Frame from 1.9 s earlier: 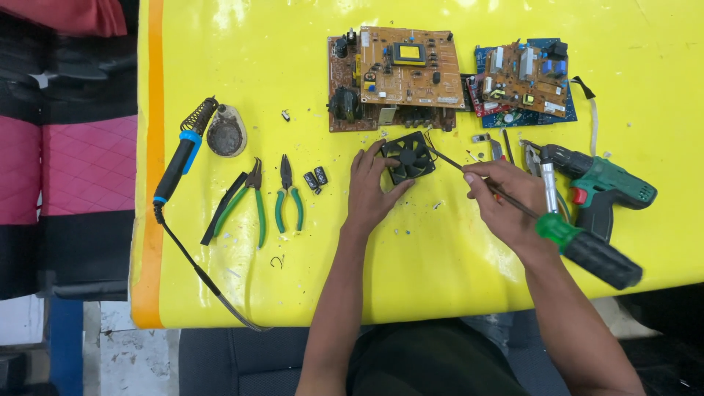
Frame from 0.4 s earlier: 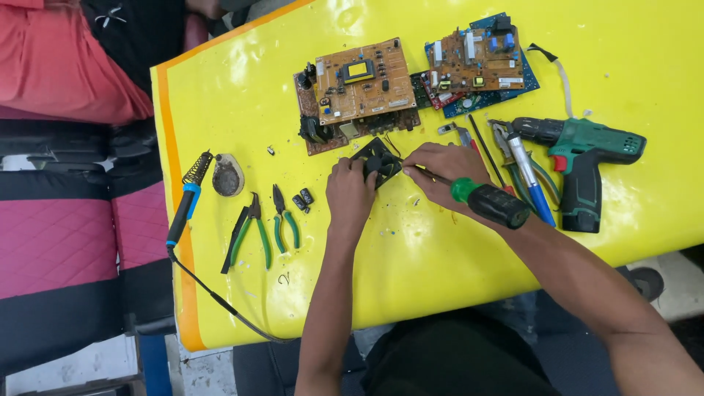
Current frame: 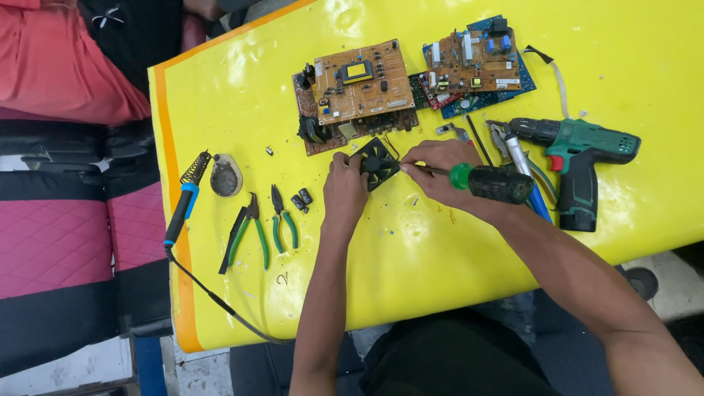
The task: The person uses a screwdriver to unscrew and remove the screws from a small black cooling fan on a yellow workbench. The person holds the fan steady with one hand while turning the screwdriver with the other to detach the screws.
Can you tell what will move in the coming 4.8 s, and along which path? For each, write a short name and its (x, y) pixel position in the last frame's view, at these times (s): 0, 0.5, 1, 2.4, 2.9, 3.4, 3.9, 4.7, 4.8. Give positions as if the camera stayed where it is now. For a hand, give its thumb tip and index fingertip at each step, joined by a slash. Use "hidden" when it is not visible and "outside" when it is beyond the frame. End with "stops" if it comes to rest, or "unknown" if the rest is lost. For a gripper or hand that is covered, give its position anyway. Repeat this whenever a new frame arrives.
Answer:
green and black screwdriver: (460, 176) (449, 167) (455, 171) (452, 181) (471, 179) (467, 190) (475, 176) (470, 171) (465, 178)
left hand: (364, 174)/(358, 161) (365, 173)/(360, 160) (361, 174)/(364, 161) (382, 184)/(362, 163) (382, 180)/(366, 165) (383, 179)/(363, 161) (382, 180)/(362, 155) (383, 182)/(365, 164) (383, 183)/(369, 173)
right hand: (408, 164)/(409, 167) (402, 159)/(403, 163) (402, 161)/(401, 164) (402, 169)/(407, 170) (414, 169)/(413, 170) (410, 171)/(409, 170) (412, 173)/(410, 174) (410, 152)/(403, 151) (406, 154)/(399, 153)

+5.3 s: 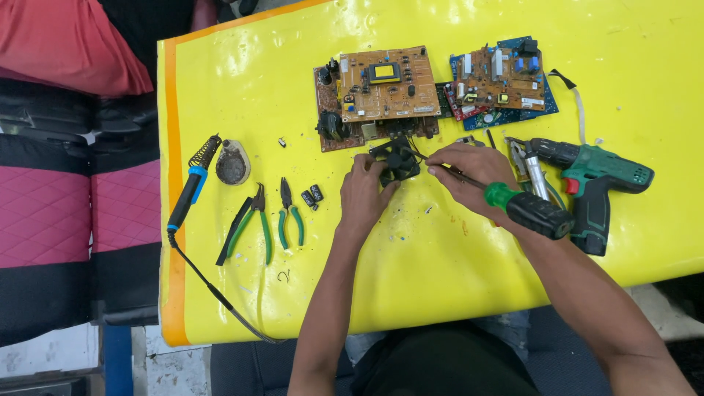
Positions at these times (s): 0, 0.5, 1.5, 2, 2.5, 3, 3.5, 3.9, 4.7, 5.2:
left hand: (396, 185)/(384, 168) (400, 181)/(381, 156) (397, 183)/(379, 157) (394, 184)/(375, 160) (394, 183)/(379, 148) (392, 182)/(371, 161) (389, 182)/(368, 172) (391, 183)/(369, 142) (390, 183)/(372, 142) (390, 183)/(374, 146)

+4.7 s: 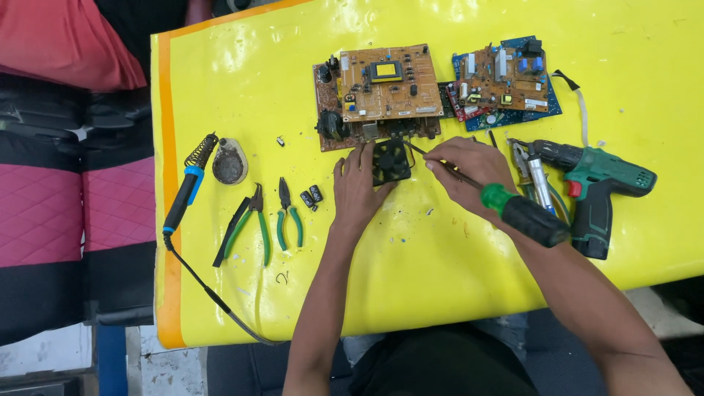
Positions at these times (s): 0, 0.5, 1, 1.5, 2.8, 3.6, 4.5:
green and black screwdriver: (492, 196) (497, 187) (505, 186) (488, 176) (482, 176) (496, 173) (493, 176)
left hand: (391, 184)/(373, 143) (391, 184)/(374, 147) (394, 184)/(373, 149) (397, 181)/(374, 151) stops
right hand: (431, 162)/(427, 159) (436, 178)/(431, 177) (434, 162)/(427, 160) (425, 162)/(420, 161) (422, 155)/(416, 152) (430, 153)/(423, 151) (434, 157)/(429, 152)

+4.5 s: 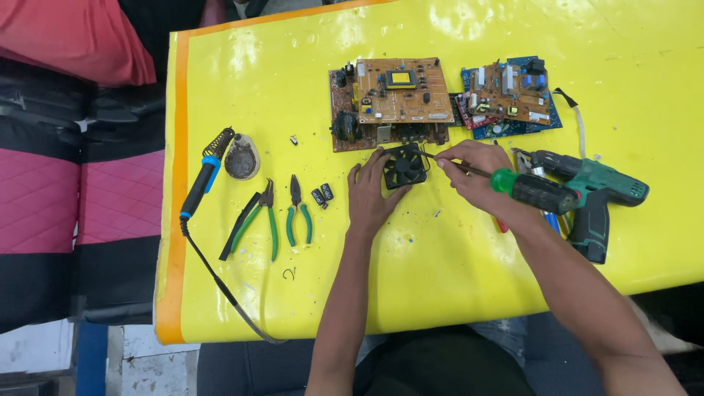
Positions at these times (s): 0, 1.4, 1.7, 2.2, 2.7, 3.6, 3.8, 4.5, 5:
green and black screwdriver: (502, 180) (484, 175) (521, 170) (515, 178) (497, 181) (504, 176) (505, 180) (525, 180) (535, 171)
right hand: (446, 161)/(441, 156) (431, 173)/(424, 172) (453, 159)/(448, 154) (453, 153)/(447, 153) (440, 162)/(437, 160) (445, 161)/(439, 160) (452, 171)/(448, 177) (453, 159)/(447, 158) (456, 160)/(448, 161)

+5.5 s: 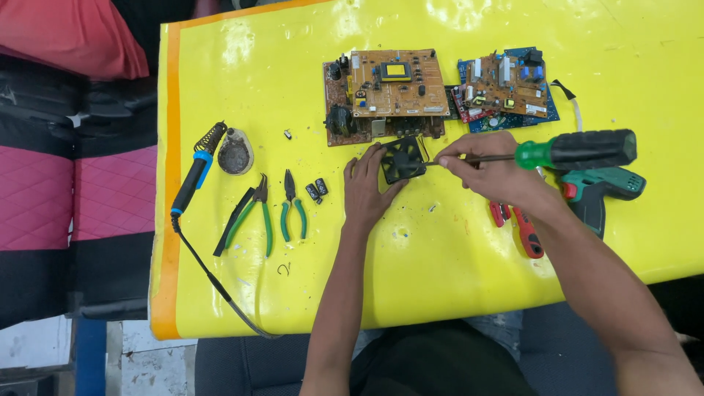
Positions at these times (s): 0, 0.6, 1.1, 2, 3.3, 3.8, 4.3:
green and black screwdriver: (529, 155) (520, 168) (526, 169) (525, 159) (523, 163) (519, 161) (533, 157)
right hand: (450, 160)/(442, 159) (449, 150)/(441, 147) (448, 147)/(437, 145) (446, 155)/(440, 153) (448, 165)/(442, 171) (453, 151)/(445, 154) (450, 167)/(443, 167)

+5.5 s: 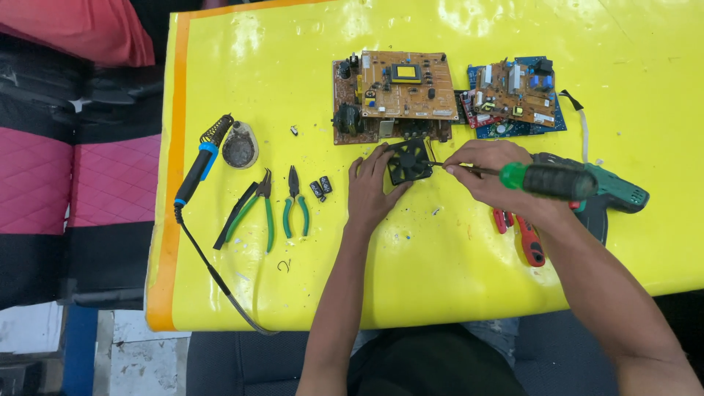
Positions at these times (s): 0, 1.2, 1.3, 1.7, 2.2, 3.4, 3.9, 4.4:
green and black screwdriver: (510, 175) (474, 228) (475, 231) (478, 229) (484, 232) (533, 246) (524, 238) (525, 241)
right hand: (454, 165)/(449, 167) (442, 172)/(440, 157) (445, 178)/(443, 160) (433, 183)/(434, 165) (446, 177)/(444, 164) (472, 200)/(468, 188) (467, 197)/(463, 183) (468, 199)/(464, 185)

